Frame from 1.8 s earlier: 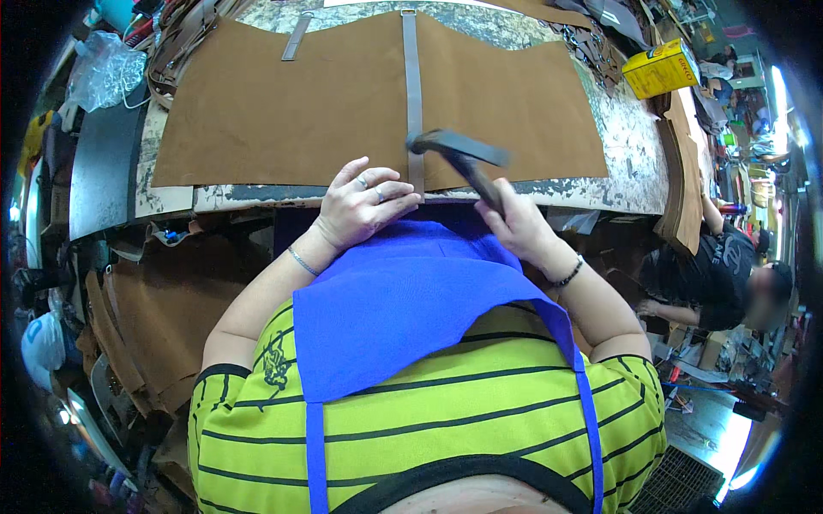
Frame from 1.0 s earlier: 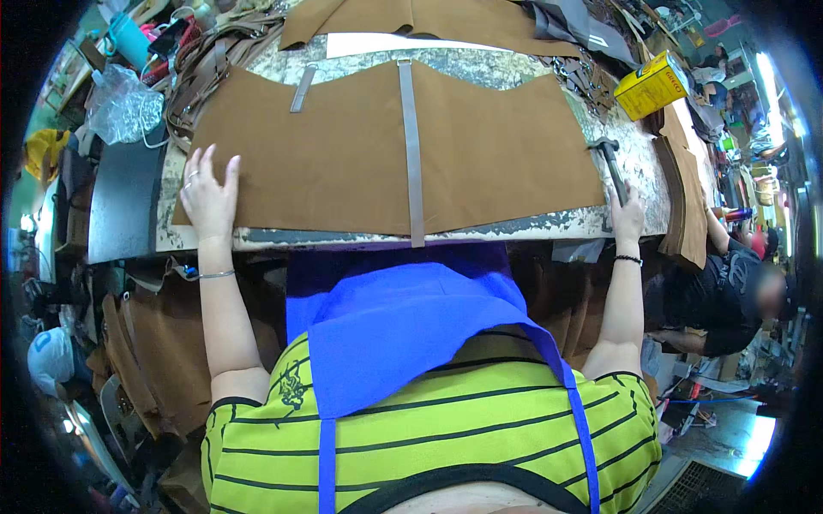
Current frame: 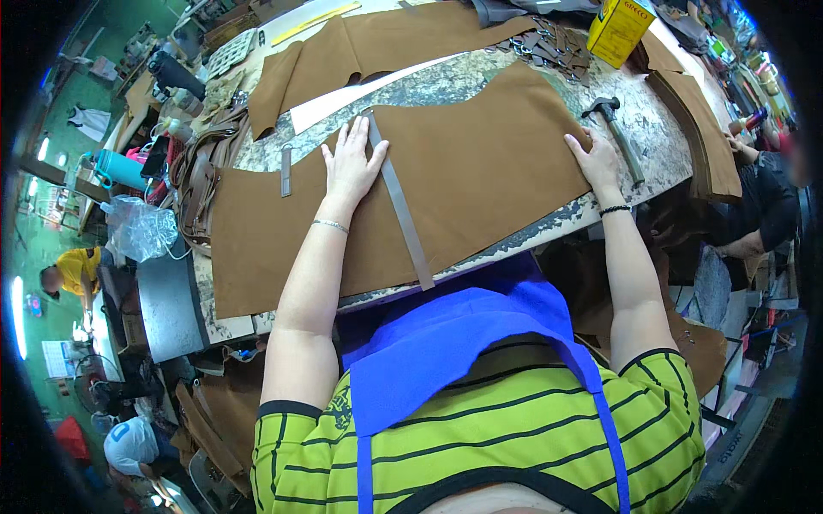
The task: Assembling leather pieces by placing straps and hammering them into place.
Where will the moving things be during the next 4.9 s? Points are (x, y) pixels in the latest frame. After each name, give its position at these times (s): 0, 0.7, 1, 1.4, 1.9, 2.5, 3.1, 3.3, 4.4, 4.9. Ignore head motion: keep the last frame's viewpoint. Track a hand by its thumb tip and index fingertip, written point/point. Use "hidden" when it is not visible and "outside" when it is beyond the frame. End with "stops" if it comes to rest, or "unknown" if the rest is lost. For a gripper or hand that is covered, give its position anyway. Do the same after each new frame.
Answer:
short leather tab with metal ring: hidden hidden hidden hidden (623, 56) (625, 78) (567, 45) (529, 54) (506, 63) (491, 63)
right hand: (569, 136)/(583, 128) (573, 132)/(576, 131) (568, 124)/(574, 118) (540, 59)/(546, 56) (604, 60)/(604, 56) (628, 86)/(627, 89) (575, 57)/(569, 52) (543, 62)/(534, 60) (533, 58)/(518, 60) (526, 66)/(520, 72)

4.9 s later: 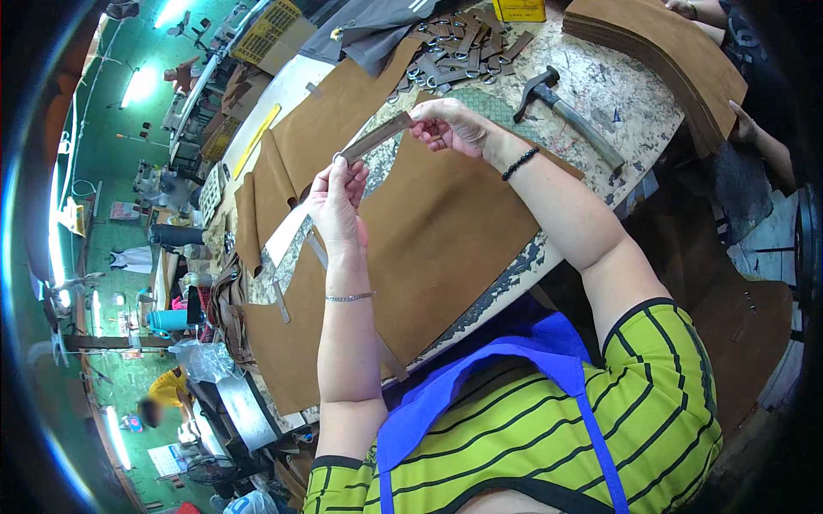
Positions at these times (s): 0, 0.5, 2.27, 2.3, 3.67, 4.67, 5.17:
brown leather panel with two straps: (388, 308) (388, 308) (361, 316) (360, 315) (307, 502) (283, 495) (283, 495)
brown leather panel with center seam and tab: (301, 148) (301, 148) (301, 148) (301, 148) (301, 148) (301, 148) (290, 180)
left hand: (336, 161)/(342, 162) (350, 161)/(353, 158) (292, 367)/(273, 373) (291, 369)/(272, 376) unknown
right hand: (413, 113)/(414, 121) (412, 113)/(412, 114) (460, 140)/(459, 113) (471, 145)/(472, 115) (348, 451)/(317, 414) (456, 298)/(457, 294) (459, 301)/(462, 297)

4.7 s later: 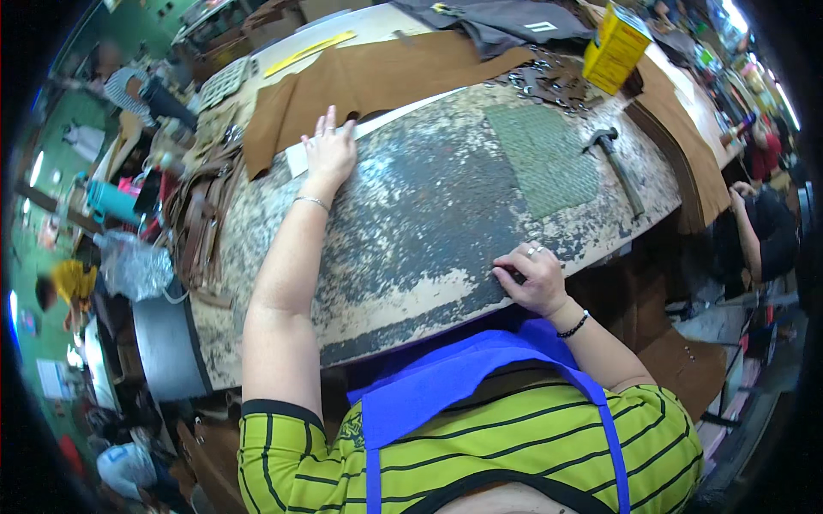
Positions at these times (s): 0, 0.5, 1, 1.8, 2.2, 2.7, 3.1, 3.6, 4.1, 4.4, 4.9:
brown leather panel with center seam and tab: (360, 80) (395, 87) (401, 244) (396, 243) (403, 242) (385, 260) (391, 254) stops
long leather strap with metal ring: hidden hidden hidden hidden hidden hidden (174, 255) (117, 155) (201, 259) (372, 274) (358, 341)
left hand: (351, 139)/(350, 127) (314, 157)/(319, 154) (263, 266)/(247, 254) (205, 305)/(204, 309) (218, 321)/(212, 330) (205, 302)/(193, 305) (157, 251)/(155, 253) (110, 124)/(110, 116) (184, 220)/(196, 220) (359, 273)/(364, 257) (344, 308)/(356, 297)
right hand: (501, 269)/(504, 265) (503, 272)/(508, 268) (540, 153)/(558, 135) (575, 147)/(582, 144) (570, 145)/(580, 141) (566, 159)/(574, 139) (538, 186)/(540, 174) (539, 188)/(541, 177) (530, 191)/(531, 177) (404, 303)/(405, 295) (410, 338)/(396, 304)

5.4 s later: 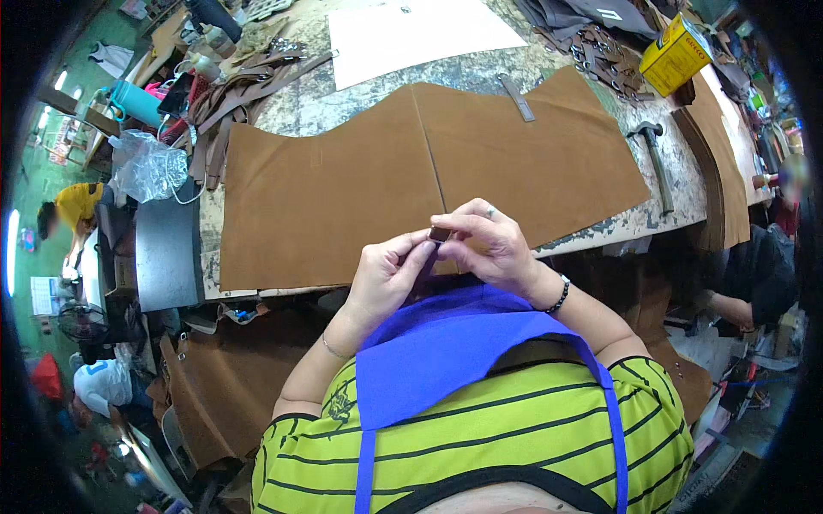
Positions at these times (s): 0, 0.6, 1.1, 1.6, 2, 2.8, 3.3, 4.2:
long leather strap with metal ring: (430, 260) (442, 249) (448, 185) (441, 183) (439, 187) (436, 193) (438, 184) (440, 184)
left hand: (432, 248)/(440, 233) (441, 233)/(446, 220) (454, 237)/(451, 209) (454, 231)/(448, 202) (454, 236)/(449, 210) (421, 130)/(421, 104) (419, 124)/(421, 98) (422, 120)/(417, 97)
right hand: (445, 244)/(439, 214) (460, 196)/(453, 192) (432, 74)/(433, 76) (413, 80)/(418, 82) (413, 85)/(419, 84) (413, 84)/(417, 85) (445, 228)/(438, 193) (467, 272)/(460, 265)

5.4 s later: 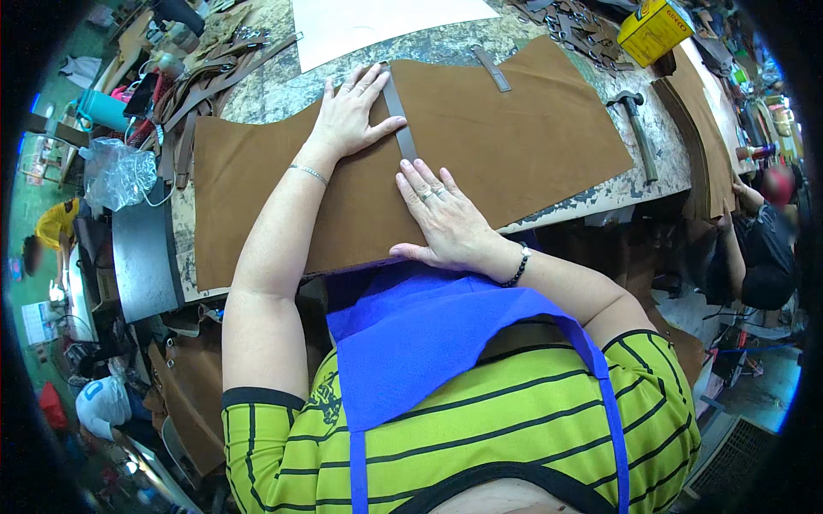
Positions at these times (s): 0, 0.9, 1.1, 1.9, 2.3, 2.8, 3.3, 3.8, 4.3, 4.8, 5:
brown leather panel with center seam and tab: (401, 157) (401, 157) (401, 157) (401, 157) (407, 156) (388, 139) (383, 143) stops
long leather strap with metal ring: (409, 154) (414, 161) (413, 159) (414, 157) (405, 160) (383, 144) (382, 146) (388, 147) (371, 150) stops
left hand: (402, 123)/(386, 72) (402, 121)/(386, 78) (403, 122)/(385, 80) (346, 104)/(326, 85) (199, 193)/(180, 195) (171, 183)/(170, 187) (184, 181)/(175, 182) (324, 61)/(315, 61) (345, 56)/(336, 61) stops

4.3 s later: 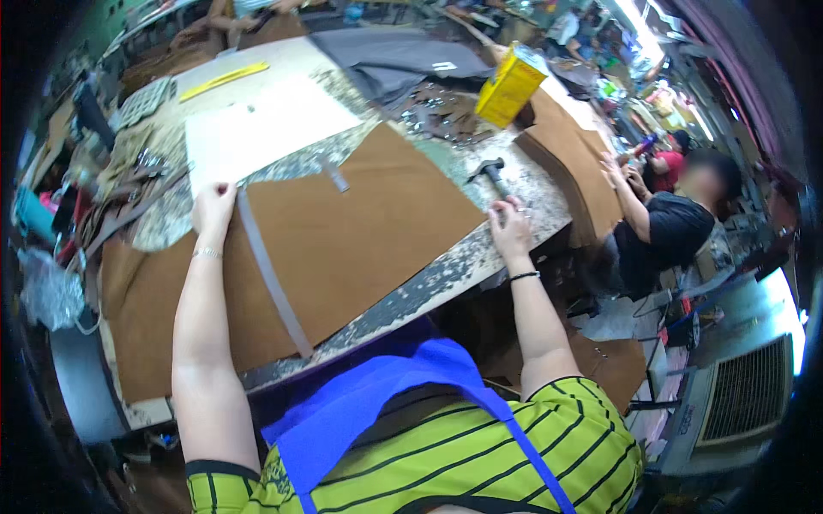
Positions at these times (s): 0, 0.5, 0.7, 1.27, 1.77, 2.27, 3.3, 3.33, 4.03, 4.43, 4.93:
left hand: (233, 182)/(226, 187) (235, 182)/(232, 185) (232, 185)/(228, 185) (282, 314)/(275, 285) (297, 341)/(296, 332) (297, 343)/(298, 334) (255, 223)/(247, 194) stops
right hand: (492, 213)/(498, 206) (493, 213)/(499, 206) (492, 213)/(497, 207) (496, 207)/(501, 200) (497, 205)/(502, 197) (495, 203)/(502, 193) (319, 349)/(305, 340) (318, 348)/(305, 340) (321, 341)/(310, 336) stops

